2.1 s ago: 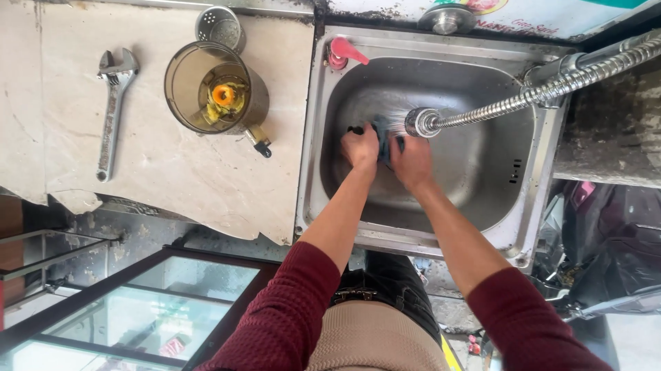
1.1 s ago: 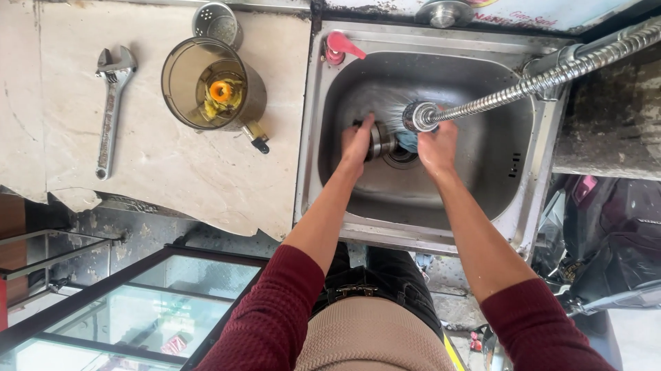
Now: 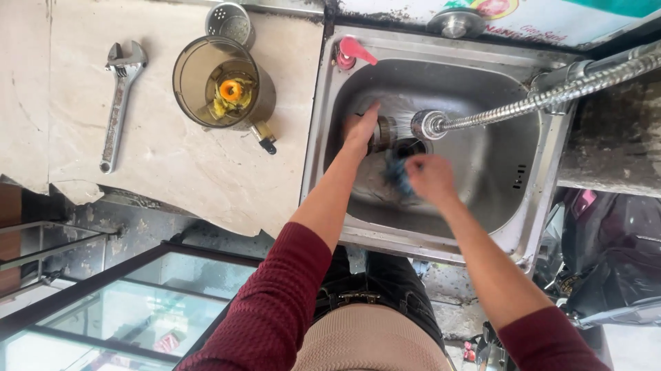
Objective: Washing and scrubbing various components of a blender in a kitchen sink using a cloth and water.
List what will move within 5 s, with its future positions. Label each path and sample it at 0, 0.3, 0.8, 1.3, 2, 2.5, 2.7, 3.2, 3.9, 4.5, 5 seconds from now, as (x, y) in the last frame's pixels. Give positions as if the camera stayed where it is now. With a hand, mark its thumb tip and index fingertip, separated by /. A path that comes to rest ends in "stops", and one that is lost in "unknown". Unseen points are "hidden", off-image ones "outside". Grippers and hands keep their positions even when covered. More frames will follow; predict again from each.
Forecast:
dark juicer strainer basket: (380, 133) (369, 128) (376, 133) (377, 128) (375, 137) (379, 138) (386, 130) (395, 144) (387, 139) (385, 133) (384, 133)
blue cloth: (399, 175) (397, 163) (393, 140) (397, 149) (405, 159) (417, 182) (427, 178) (424, 181) (417, 180) (410, 178) (399, 166)
left hand: (374, 103)/(366, 119) (377, 114)/(372, 127) (365, 99)/(368, 118) (371, 88)/(367, 113) (369, 107)/(359, 122) (384, 158)/(382, 120) (388, 106)/(385, 122) (379, 129)/(408, 144) (388, 115)/(390, 125) (390, 110)/(365, 121) (390, 98)/(373, 115)
right hand: (406, 162)/(405, 164) (391, 126)/(394, 116) (397, 119)/(404, 113) (397, 166)/(390, 152) (418, 171)/(414, 161) (417, 186)/(428, 179) (426, 170)/(437, 169) (419, 177)/(431, 171) (381, 164)/(378, 152) (419, 174)/(409, 166) (405, 161)/(399, 148)

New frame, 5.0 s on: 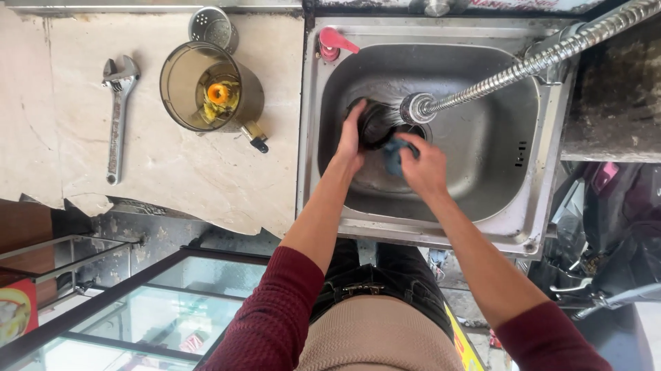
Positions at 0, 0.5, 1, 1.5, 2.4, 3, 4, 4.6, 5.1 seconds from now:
dark juicer strainer basket: (375, 124) (379, 117) (378, 114) (378, 117) (376, 106) (382, 115) (363, 105) (31, 256) (217, 206)
blue cloth: (396, 156) (386, 154) (376, 152) (401, 142) (375, 137) hidden (418, 181) (444, 177) (447, 176)
left hand: (375, 88)/(364, 106) (387, 106)/(381, 106) (395, 103)/(365, 104) (376, 94)/(383, 112) (373, 84)/(387, 97) (389, 91)/(369, 113) (392, 114)/(340, 84) (69, 242)/outside (228, 198)/(209, 211)
right hand: (401, 150)/(394, 138) (377, 141)/(375, 137) (390, 159)/(380, 149) (411, 141)/(406, 127) (385, 141)/(377, 123) (381, 145)/(377, 142) (422, 176)/(412, 162) (433, 178)/(425, 168) unknown

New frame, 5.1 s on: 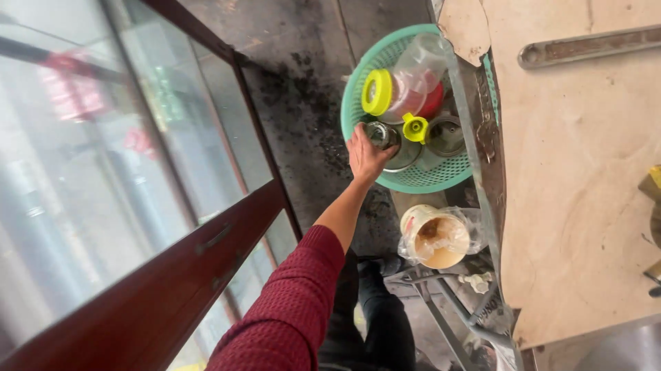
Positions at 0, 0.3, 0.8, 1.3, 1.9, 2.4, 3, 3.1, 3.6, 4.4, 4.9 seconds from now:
smoky juicer bowl with orange hub: (655, 206) (655, 206) (655, 206) outside outside outside (637, 363) (612, 359) (604, 342) (602, 356) (598, 355)
left hand: (398, 150)/(365, 126) (385, 146)/(365, 120) (581, 125)/(591, 113) outside outside outside outside outside/(655, 351) outside/(643, 333) outside/(648, 342) outside/(643, 343)

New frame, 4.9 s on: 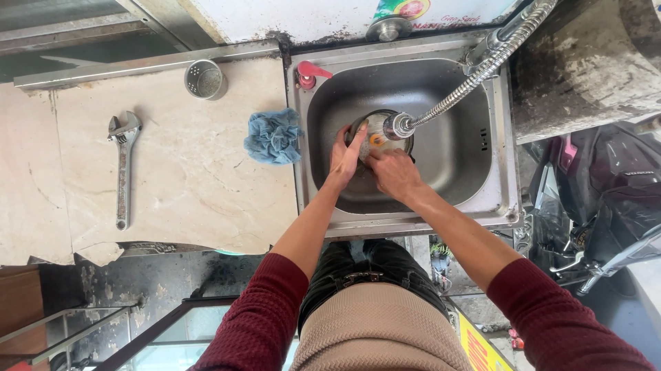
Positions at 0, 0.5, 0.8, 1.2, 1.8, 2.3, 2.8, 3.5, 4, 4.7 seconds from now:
smoky juicer bowl with orange hub: (380, 140) (376, 134) (384, 151) (383, 152) (384, 156) (390, 156) (382, 147) (373, 130) (372, 126) (374, 122)
yellow-green fruit pulp scrap: hidden hidden hidden hidden hidden hidden (385, 151) (424, 144) stops
left hand: (366, 124)/(350, 126) (365, 121)/(349, 124) (379, 131)/(362, 129) (380, 133)/(363, 130) (379, 135)/(362, 135) (383, 136)/(364, 133) (372, 126)/(350, 128) (364, 124)/(340, 116) stops
right hand: (372, 169)/(371, 165) (368, 160)/(373, 159) (373, 158)/(372, 157) (370, 162)/(372, 162) (371, 162)/(377, 168) (374, 160)/(376, 158) (391, 153)/(391, 150) (361, 175)/(359, 158) (365, 159)/(373, 154) (371, 157)/(378, 143)

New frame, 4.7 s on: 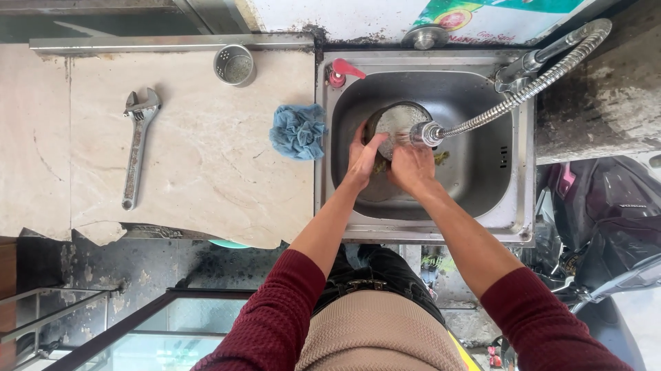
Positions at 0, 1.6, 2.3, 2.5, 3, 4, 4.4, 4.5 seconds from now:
smoky juicer bowl with orange hub: (399, 131) hidden (387, 142) (394, 139) (397, 140) (376, 129) (387, 143) (387, 140)
flexible chrome faucet sprayer: (427, 134) (427, 134) (427, 134) (427, 134) (427, 134) (427, 134) (407, 121) (416, 130)
left hand: (389, 130)/(366, 118) (196, 146)/(172, 138) (374, 146)/(355, 128) (382, 147)/(361, 127) (385, 149)/(363, 128) (370, 132)/(352, 137) (383, 140)/(358, 136) (382, 144)/(356, 135)

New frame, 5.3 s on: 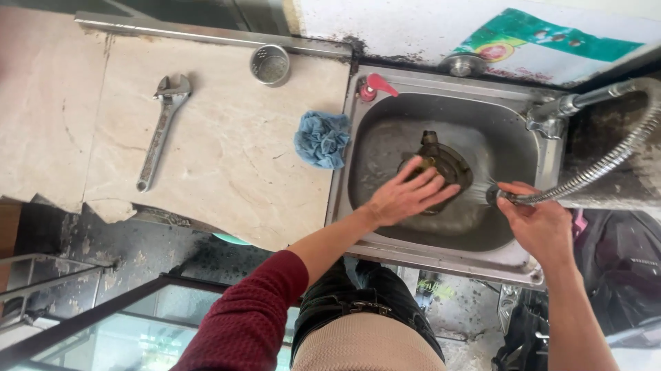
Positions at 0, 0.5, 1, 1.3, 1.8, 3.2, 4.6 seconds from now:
smoky juicer bowl with orange hub: (436, 175) (425, 158) (426, 152) (419, 150) (428, 146) (418, 138) (412, 128)
flexible chrome faucet sprayer: (495, 195) (487, 198) (468, 185) (466, 184) (468, 191) (453, 167) (453, 167)
left hand: (429, 188)/(457, 184) (420, 154)/(390, 143) (402, 149)/(420, 172) (396, 149)/(416, 173) (419, 163)/(393, 133) (406, 147)/(384, 131) (404, 135)/(380, 123)
right hand: (502, 203)/(501, 190) (477, 199)/(496, 183) (475, 187)/(479, 185) (473, 187)/(477, 186) (471, 191)/(476, 189) (420, 198)/(430, 201) (381, 172)/(385, 187)

